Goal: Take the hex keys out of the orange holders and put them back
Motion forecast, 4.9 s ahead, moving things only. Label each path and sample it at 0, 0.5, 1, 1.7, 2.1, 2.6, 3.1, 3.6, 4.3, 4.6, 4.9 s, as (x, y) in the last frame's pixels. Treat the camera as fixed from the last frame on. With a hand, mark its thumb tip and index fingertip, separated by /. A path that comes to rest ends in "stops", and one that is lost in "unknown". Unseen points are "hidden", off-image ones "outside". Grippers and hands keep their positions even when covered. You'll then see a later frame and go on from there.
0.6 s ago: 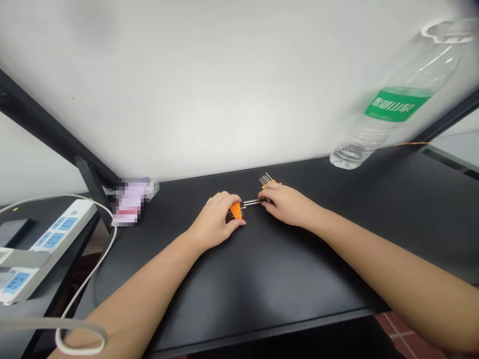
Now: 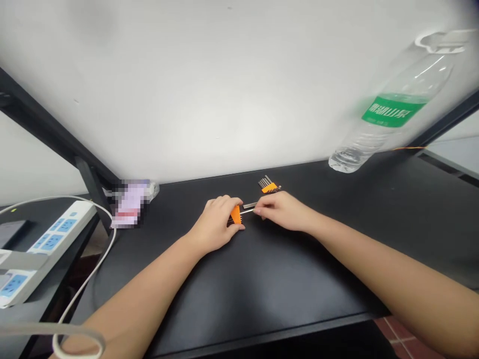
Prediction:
medium silver hex key: hidden hidden (247, 217) (254, 209) stops
medium-small silver hex key: hidden hidden hidden hidden hidden (247, 214) (259, 213) (253, 212) hidden hidden hidden
right hand: (256, 211)/(260, 219) (263, 208)/(259, 204) (248, 221)/(248, 226) (263, 208)/(262, 201) (262, 207)/(256, 202) (250, 215)/(252, 222) (263, 204)/(266, 202) (262, 212)/(260, 213) (247, 224)/(247, 227) (251, 217)/(257, 224) (258, 215)/(260, 220)

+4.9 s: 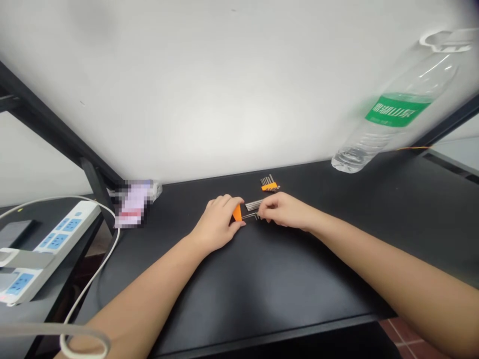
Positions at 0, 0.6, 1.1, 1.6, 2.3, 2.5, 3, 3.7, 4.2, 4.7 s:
large silver hex key: (254, 204) (254, 204) (254, 204) (254, 204) (254, 204) (254, 204) (254, 204) (254, 204) (254, 204) (266, 205)
right hand: (261, 215)/(263, 221) (266, 207)/(275, 212) (263, 207)/(257, 204) (261, 214)/(271, 220) (264, 206)/(261, 206) (271, 200)/(268, 204) (278, 202)/(272, 200) (268, 202)/(256, 204) (267, 205)/(261, 205) (279, 207)/(278, 208)

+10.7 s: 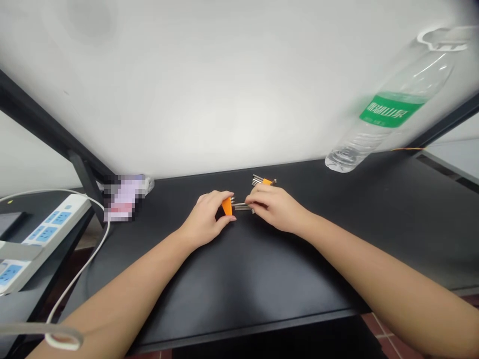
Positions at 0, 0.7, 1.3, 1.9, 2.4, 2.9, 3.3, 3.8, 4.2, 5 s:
medium silver hex key: (242, 207) (242, 207) (242, 207) (255, 209) (241, 207) (240, 208) (237, 208) hidden hidden hidden
right hand: (254, 204)/(247, 209) (256, 206)/(253, 208) (258, 206)/(255, 207) (268, 211)/(268, 212) (253, 209)/(248, 213) (252, 209)/(246, 214) (248, 214)/(239, 214) (257, 209)/(256, 213) (264, 216)/(263, 218) (247, 212)/(242, 216)

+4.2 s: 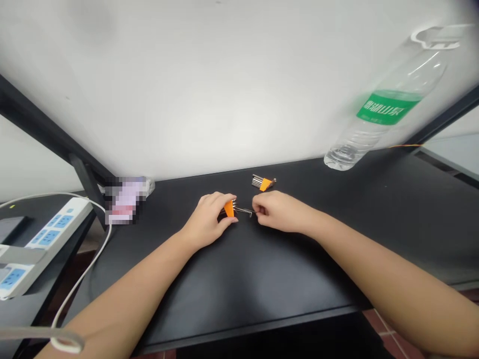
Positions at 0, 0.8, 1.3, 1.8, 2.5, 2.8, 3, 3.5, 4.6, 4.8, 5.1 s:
medium-small silver hex key: (248, 209) (240, 212) (237, 211) hidden hidden hidden hidden hidden hidden hidden hidden
small silver hex key: (243, 211) hidden hidden hidden (245, 210) (254, 207) (253, 208) (240, 211) (237, 212) hidden hidden
right hand: (265, 215)/(264, 217) (248, 211)/(243, 215) (245, 211)/(241, 216) (245, 216)/(244, 221) (253, 211)/(255, 212) (267, 212)/(267, 214) (268, 215)/(267, 216) (254, 214)/(253, 218) (244, 212)/(239, 217) (243, 215)/(236, 219) (248, 212)/(246, 212)

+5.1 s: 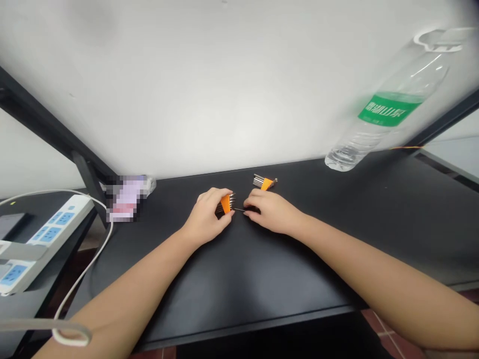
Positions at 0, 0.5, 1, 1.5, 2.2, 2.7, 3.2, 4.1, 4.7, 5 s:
orange hex key holder: (225, 203) (228, 206) (229, 206) (230, 206) (230, 207) (232, 209) (221, 198) (212, 193) stops
orange holder with hex key set: (266, 183) (266, 183) (266, 183) (266, 183) (266, 183) (266, 183) (266, 183) (236, 210) stops
left hand: (232, 212)/(234, 195) (235, 215)/(235, 197) (236, 216)/(235, 197) (237, 217)/(235, 197) (237, 218)/(236, 197) (239, 219)/(238, 198) (227, 207)/(226, 192) (240, 222)/(237, 197) stops
right hand: (249, 212)/(247, 212) (258, 217)/(257, 219) (253, 215)/(251, 219) (255, 215)/(250, 219) (255, 217)/(252, 222) (244, 214)/(238, 220) (266, 190)/(258, 180) (246, 211)/(243, 206) (247, 217)/(246, 215) (241, 211)/(248, 221)

